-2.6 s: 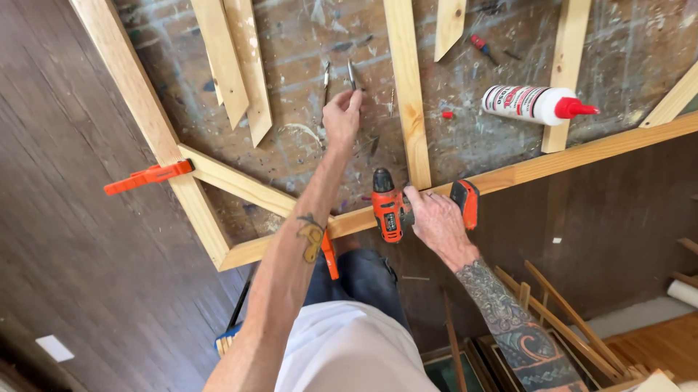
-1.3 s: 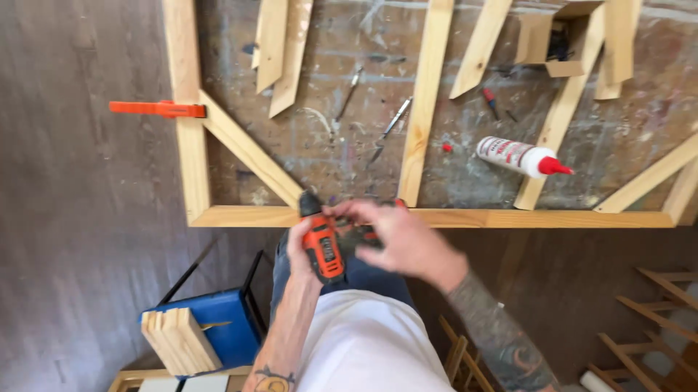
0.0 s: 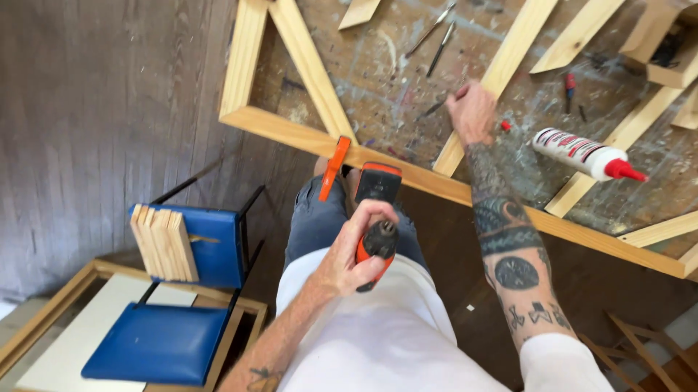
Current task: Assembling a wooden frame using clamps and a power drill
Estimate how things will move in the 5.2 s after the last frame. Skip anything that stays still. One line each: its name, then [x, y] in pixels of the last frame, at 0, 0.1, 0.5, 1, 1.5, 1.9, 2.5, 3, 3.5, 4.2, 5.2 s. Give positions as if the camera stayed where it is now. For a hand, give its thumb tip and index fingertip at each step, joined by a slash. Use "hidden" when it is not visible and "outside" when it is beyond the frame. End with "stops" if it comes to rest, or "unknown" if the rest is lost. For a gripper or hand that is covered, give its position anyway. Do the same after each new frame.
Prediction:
orange and black cordless drill: [375, 229] [371, 231] [365, 231] [376, 235] [380, 244] [378, 249] [383, 252] [386, 257] [385, 261] [378, 262] [403, 227]
thin metal drill bit: hidden hidden hidden [411, 195] [410, 209] [408, 215] [412, 220] [413, 226] [411, 230] [360, 187] [392, 133]
left hand: [381, 266]/[392, 224] [380, 268]/[389, 225] [373, 257]/[376, 230] [385, 255]/[393, 221] [378, 262]/[397, 227] [378, 262]/[396, 230] [389, 274]/[401, 233] [391, 277]/[403, 237] [389, 279]/[398, 240] [378, 239]/[389, 227] [435, 177]/[415, 203]
right hand: [454, 96]/[455, 98] [454, 93]/[458, 93] [456, 91]/[456, 93] [405, 202]/[405, 185] [402, 218]/[400, 206] [404, 221]/[400, 214] [407, 228]/[404, 223] [408, 236]/[408, 231] [404, 241]/[405, 236] [396, 262]/[398, 214] [394, 213]/[415, 179]

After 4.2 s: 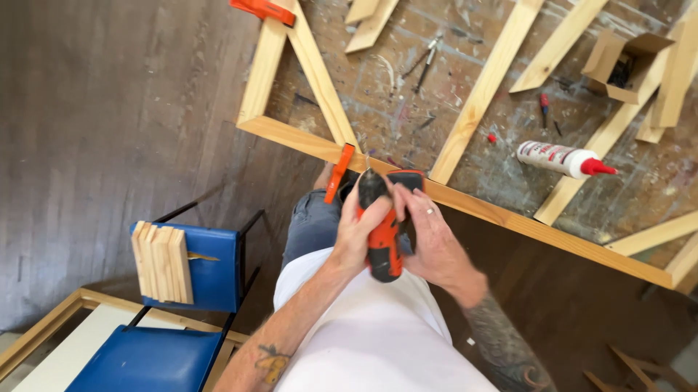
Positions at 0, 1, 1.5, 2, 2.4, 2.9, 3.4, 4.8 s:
orange and black cordless drill: [384, 229] [408, 188] [495, 191] [474, 174] [442, 140] [436, 139] stops
thin metal drill bit: [368, 160] [396, 110] [510, 122] [420, 146] [385, 143] [382, 146] stops
pile of mitred wooden braces: [370, 21] [370, 21] outside hidden hidden hidden hidden hidden
left hand: [386, 200]/[394, 193] [434, 128]/[418, 152] [403, 18]/outside unknown
right hand: [400, 236]/[401, 185] [397, 188]/[414, 157] [460, 178]/[487, 161] [459, 175]/[444, 179] [435, 143]/[430, 153] [432, 145]/[418, 155] stops

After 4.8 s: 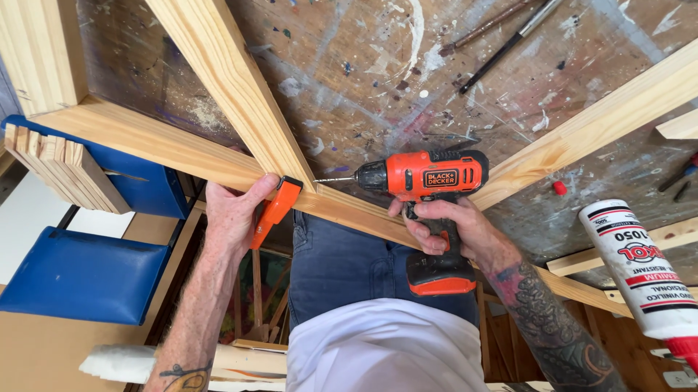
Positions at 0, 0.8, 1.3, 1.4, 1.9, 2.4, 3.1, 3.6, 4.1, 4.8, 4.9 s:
orange and black cordless drill: [432, 192] [432, 192] [435, 194] [438, 196] [435, 195] [435, 188] [426, 183] [418, 185] [409, 187] [405, 189] [402, 191]
left hand: [282, 181]/[255, 160] [287, 182]/[265, 156] [287, 184]/[269, 166] [288, 184]/[269, 166] [282, 183]/[261, 165] [287, 181]/[268, 168] stops
right hand: [419, 211]/[396, 211] [413, 205]/[410, 214] [410, 207]/[411, 215] [410, 207]/[411, 216] [410, 206]/[414, 215] [414, 206]/[418, 215] [405, 206]/[412, 217] [397, 205]/[403, 215] [391, 208]/[398, 217] [388, 211]/[392, 220] [385, 209]/[389, 220]

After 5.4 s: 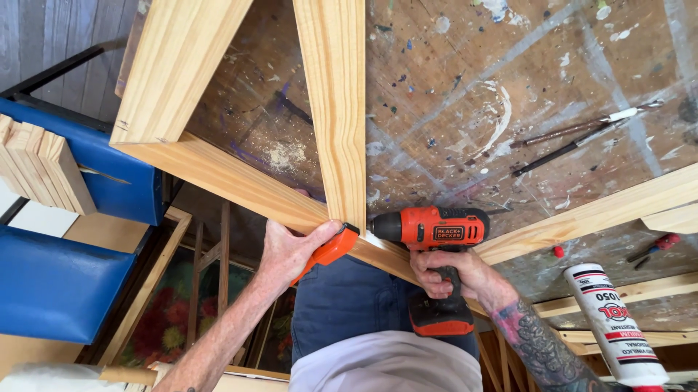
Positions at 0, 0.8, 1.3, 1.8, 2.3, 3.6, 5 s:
orange and black cordless drill: [438, 242] [439, 238] [442, 241] [456, 242] [541, 279] outside outside
thin metal drill bit: hidden hidden [367, 222] [373, 221] [453, 233] outside outside
left hand: [344, 224]/[318, 208] [336, 225]/[314, 216] [326, 218]/[305, 207] [333, 224]/[312, 210] [324, 231]/[305, 202] outside outside
right hand: [422, 256]/[424, 265] [421, 252]/[423, 260] [426, 256]/[430, 263] [441, 260]/[444, 267] [523, 289]/[493, 281] [592, 12]/[530, 15] outside

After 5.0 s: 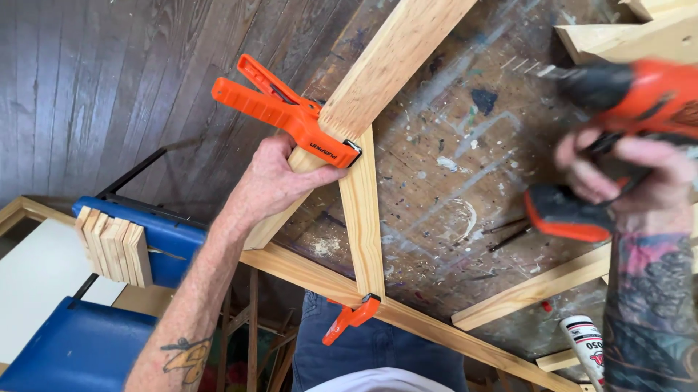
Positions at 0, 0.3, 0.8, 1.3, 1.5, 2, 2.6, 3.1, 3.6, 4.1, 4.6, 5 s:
orange and black cordless drill: [633, 120] [526, 140] [521, 135] [523, 133] [522, 134] [522, 135] [520, 134] stops
thin metal drill bit: [529, 68] [410, 132] [396, 129] [403, 131] [404, 131] [404, 130] [400, 131] [401, 131] [401, 131] [401, 132] [401, 132] [393, 137]
left hand: [342, 171]/[336, 148] [341, 171]/[340, 144] [338, 174]/[336, 149] [333, 180]/[328, 171] [329, 183]/[320, 173] [330, 184]/[321, 173] [330, 182]/[322, 174] [329, 183]/[318, 175] [330, 183]/[324, 175] [327, 184]/[322, 174] [330, 181]/[329, 180] [341, 178]/[338, 176]
right hand: [617, 147]/[576, 141] [511, 165]/[484, 168] [499, 160]/[472, 167] [501, 160]/[475, 168] [499, 160]/[473, 168] [501, 161]/[474, 167] [498, 162]/[470, 170] [498, 161]/[471, 168] [500, 161]/[471, 168] [499, 161]/[471, 169] [491, 163]/[479, 173] [488, 162]/[478, 168]

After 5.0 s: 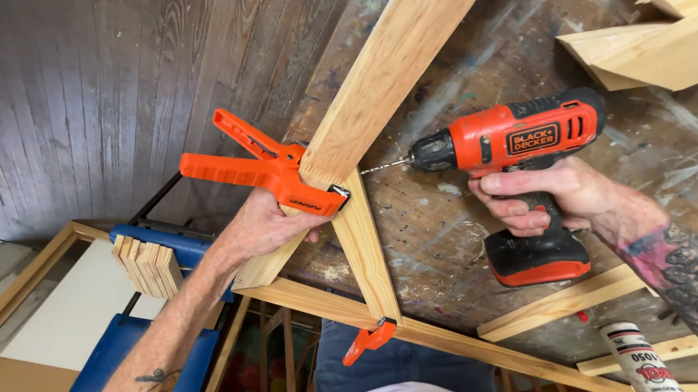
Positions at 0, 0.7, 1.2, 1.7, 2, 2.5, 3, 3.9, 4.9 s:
orange and black cordless drill: [521, 152] [520, 155] [517, 155] [513, 156] [506, 158] [499, 163] [488, 164] [480, 164] [643, 248]
thin metal drill bit: [385, 166] [381, 166] [383, 166] [384, 168] [384, 168] [382, 171] [379, 171] [373, 171] [500, 192]
left hand: [332, 215]/[330, 211] [333, 215]/[333, 213] [332, 216]/[330, 213] [334, 215]/[333, 214] [335, 215]/[335, 211] [336, 214]/[335, 211] [337, 214]/[333, 210] [336, 214]/[337, 210] [326, 215]/[328, 189]
right hand: [491, 189]/[481, 193] [490, 192]/[479, 197] [487, 193]/[489, 198] [483, 195]/[500, 203] [480, 197]/[479, 197] [474, 198]/[473, 197] [463, 199]/[459, 197] [461, 201]/[447, 196] [609, 274]/[559, 250]

